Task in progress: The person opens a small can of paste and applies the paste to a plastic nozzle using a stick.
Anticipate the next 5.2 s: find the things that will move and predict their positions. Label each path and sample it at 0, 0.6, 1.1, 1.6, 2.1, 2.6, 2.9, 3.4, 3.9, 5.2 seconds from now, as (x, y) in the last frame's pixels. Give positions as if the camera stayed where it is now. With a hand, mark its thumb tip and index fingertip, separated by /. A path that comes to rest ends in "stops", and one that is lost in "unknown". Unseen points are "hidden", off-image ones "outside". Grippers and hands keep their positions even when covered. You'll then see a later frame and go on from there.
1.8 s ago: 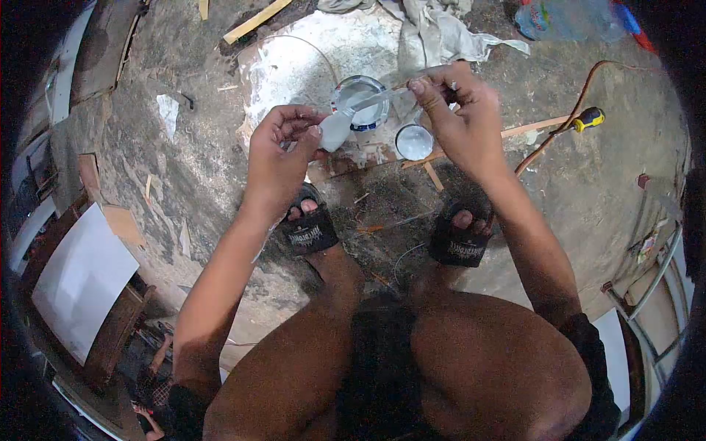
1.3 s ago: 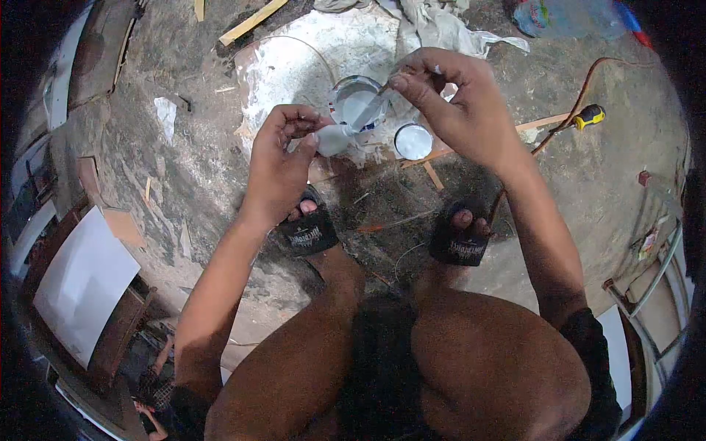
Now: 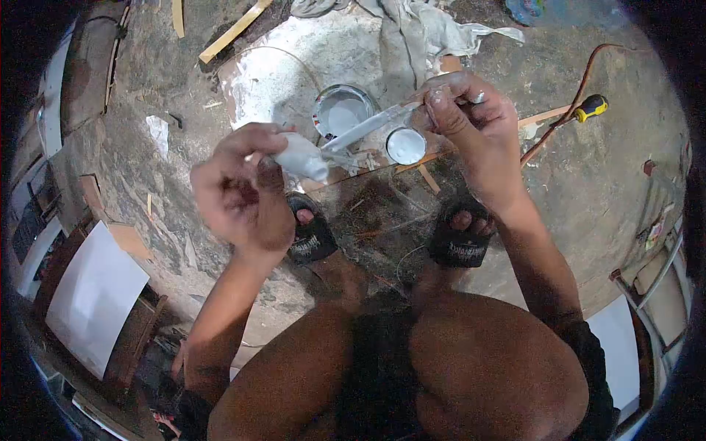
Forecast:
small white plastic nozzle bottle: (299, 157) (293, 143) (294, 142) (295, 150) (290, 146) (288, 149) (296, 156) (295, 154) (302, 140) (305, 128)
flat paste-coated stick: (381, 119) (372, 96) (368, 101) (352, 128) (357, 118) (354, 121) (357, 128) (361, 124) (368, 115) (373, 113)
left hand: (278, 158)/(247, 166) (274, 152)/(279, 118) (279, 158)/(285, 126) (284, 169)/(291, 131) (281, 162)/(264, 136) (286, 161)/(267, 141) (287, 160)/(272, 152) (277, 156)/(270, 155) (293, 147)/(276, 133) (298, 137)/(278, 116)
right hand: (427, 97)/(418, 102) (422, 85)/(420, 99) (417, 88)/(414, 102) (399, 122)/(398, 115) (368, 125)/(374, 117) (370, 121)/(378, 122) (370, 135)/(376, 134) (388, 118)/(393, 113) (412, 106)/(420, 104) (408, 111)/(416, 109)

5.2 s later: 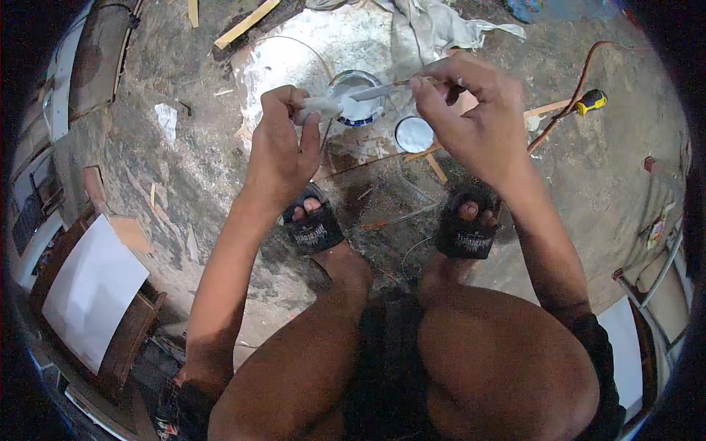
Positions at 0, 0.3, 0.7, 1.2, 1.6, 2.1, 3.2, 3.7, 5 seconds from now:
small white plastic nozzle bottle: (320, 108) (315, 112) (313, 111) (319, 121) (319, 127) (314, 142) (303, 126) (290, 123) (318, 140)
flat paste-coated stick: (388, 88) (385, 90) (386, 93) (382, 100) (383, 100) (374, 83) (373, 118) (383, 91) (361, 88)
left hand: (312, 117)/(294, 94) (304, 119)/(290, 107) (304, 115)/(290, 103) (313, 123)/(300, 106) (316, 133)/(301, 104) (317, 147)/(306, 127) (295, 137)/(286, 126) (286, 137)/(275, 117) (317, 147)/(308, 130)
right hand: (422, 87)/(429, 87) (409, 96)/(413, 90) (407, 95)/(417, 91) (412, 96)/(426, 99) (412, 100)/(423, 101) (385, 94)/(388, 85) (414, 109)/(415, 92) (411, 88)/(412, 81) (377, 92)/(381, 89)

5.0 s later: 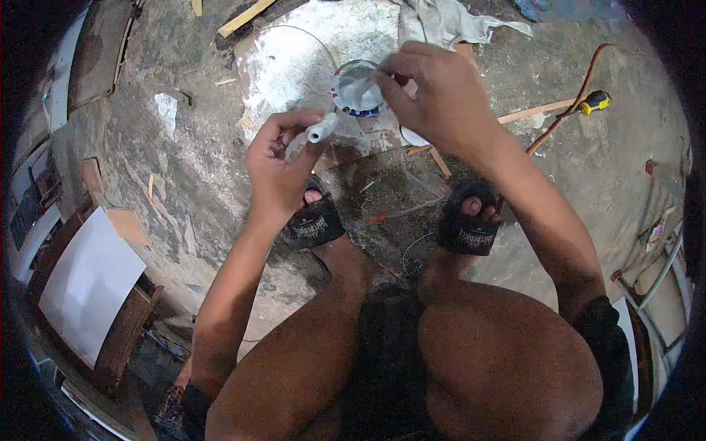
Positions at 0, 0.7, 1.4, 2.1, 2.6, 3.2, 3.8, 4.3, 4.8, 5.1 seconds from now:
small white plastic nozzle bottle: (322, 129) (323, 110) (325, 102) (328, 103) (322, 98) stops
flat paste-coated stick: (368, 77) (375, 87) (384, 77) (371, 86) (372, 81) (370, 80) (365, 80) stops
left hand: (321, 137)/(313, 119) (322, 121)/(313, 102) (318, 123)/(310, 98) (331, 118)/(322, 95) (324, 115)/(314, 91) (325, 113)/(314, 91) stops
right hand: (385, 81)/(389, 78) (407, 77)/(415, 73) (432, 65)/(439, 73) (431, 78)/(438, 80) (435, 79)/(444, 78) (434, 80)/(440, 76) (432, 81)/(437, 73) (426, 87)/(432, 79) (430, 88)/(436, 80) (428, 89)/(437, 83)

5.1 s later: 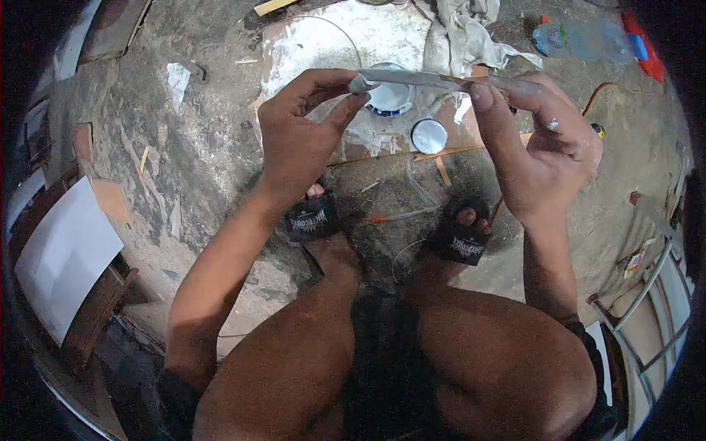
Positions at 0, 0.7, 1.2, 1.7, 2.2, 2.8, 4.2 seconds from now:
flat paste-coated stick: (420, 78) (421, 79) (421, 79) (422, 80) (427, 82) (431, 86) (412, 92)
left hand: (363, 99)/(354, 78) (361, 100)/(352, 79) (362, 100)/(353, 80) (360, 99)/(352, 79) (368, 110)/(353, 86) (366, 109)/(354, 78) (348, 100)/(342, 78)
right hand: (476, 95)/(484, 92) (480, 96)/(484, 92) (480, 95)/(484, 91) (478, 96)/(482, 92) (487, 97)/(492, 93) (491, 102)/(494, 97) (465, 103)/(453, 112)

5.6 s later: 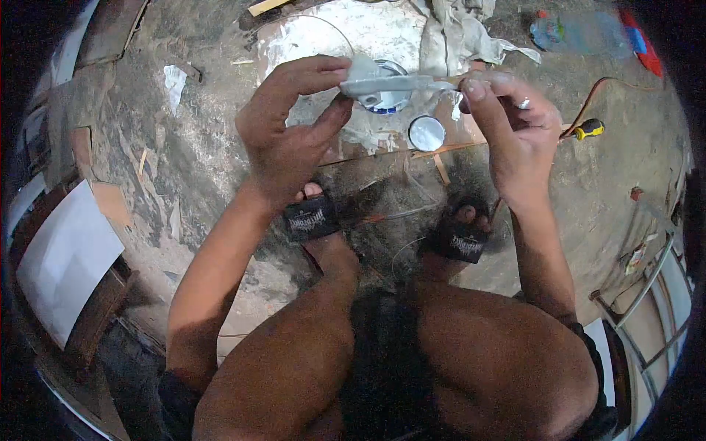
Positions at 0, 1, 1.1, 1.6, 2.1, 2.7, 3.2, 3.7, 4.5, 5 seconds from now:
small white plastic nozzle bottle: (363, 79) (359, 84) (353, 87) (348, 89) (333, 87) (332, 86) (326, 98) (337, 112) (342, 113) (335, 113)
flat paste-coated stick: (408, 83) (412, 95) (427, 64) (388, 90) (367, 91) (368, 93) (404, 84) (383, 96) (387, 87) (385, 67)
left hand: (343, 98)/(343, 74) (341, 107)/(340, 81) (343, 107)/(336, 82) (351, 106)/(327, 89) (352, 97)/(326, 91) (345, 98)/(321, 90) (329, 112)/(312, 99) (331, 123)/(323, 104) (335, 121)/(330, 105) (338, 122)/(325, 108)
right hand: (465, 86)/(459, 86) (468, 79)/(460, 75) (483, 71)/(470, 74) (441, 104)/(425, 107) (418, 121)/(392, 122) (416, 117)/(384, 122) (448, 90)/(440, 95) (398, 103)/(405, 102) (399, 93)/(404, 91) (401, 74)/(406, 67)

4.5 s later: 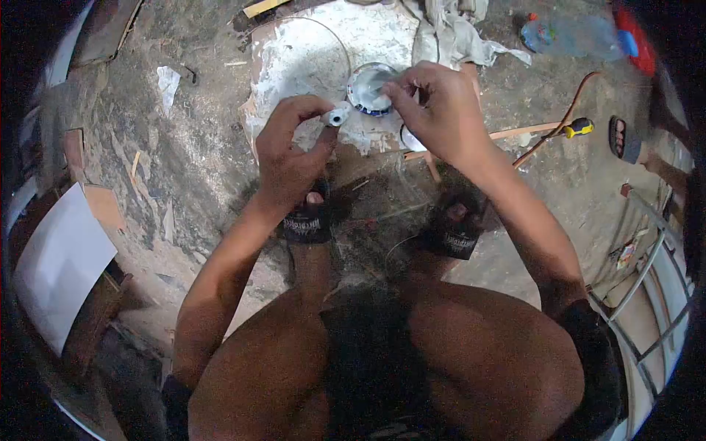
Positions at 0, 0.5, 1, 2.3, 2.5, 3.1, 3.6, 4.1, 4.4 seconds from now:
small white plastic nozzle bottle: (338, 115) (330, 115) (342, 105) (339, 96) (341, 93) (338, 88) (340, 87) (348, 90) (350, 88)
flat paste-coated stick: (381, 89) (379, 70) (375, 90) (403, 87) (403, 87) (414, 86) (419, 85) (413, 90) (406, 95)
left hand: (330, 123)/(326, 107) (332, 124)/(320, 109) (342, 115)/(327, 98) (339, 106)/(329, 89) (339, 106)/(328, 89) (336, 103)/(326, 80) (335, 101)/(327, 79) (343, 103)/(335, 81) (345, 102)/(337, 80)
right hand: (393, 95)/(398, 93) (394, 77)/(400, 70) (380, 98)/(392, 94) (453, 95)/(455, 92) (461, 93)/(462, 93) (474, 98)/(480, 98) (487, 107)/(491, 101) (488, 115)/(490, 108) (478, 116)/(480, 109)

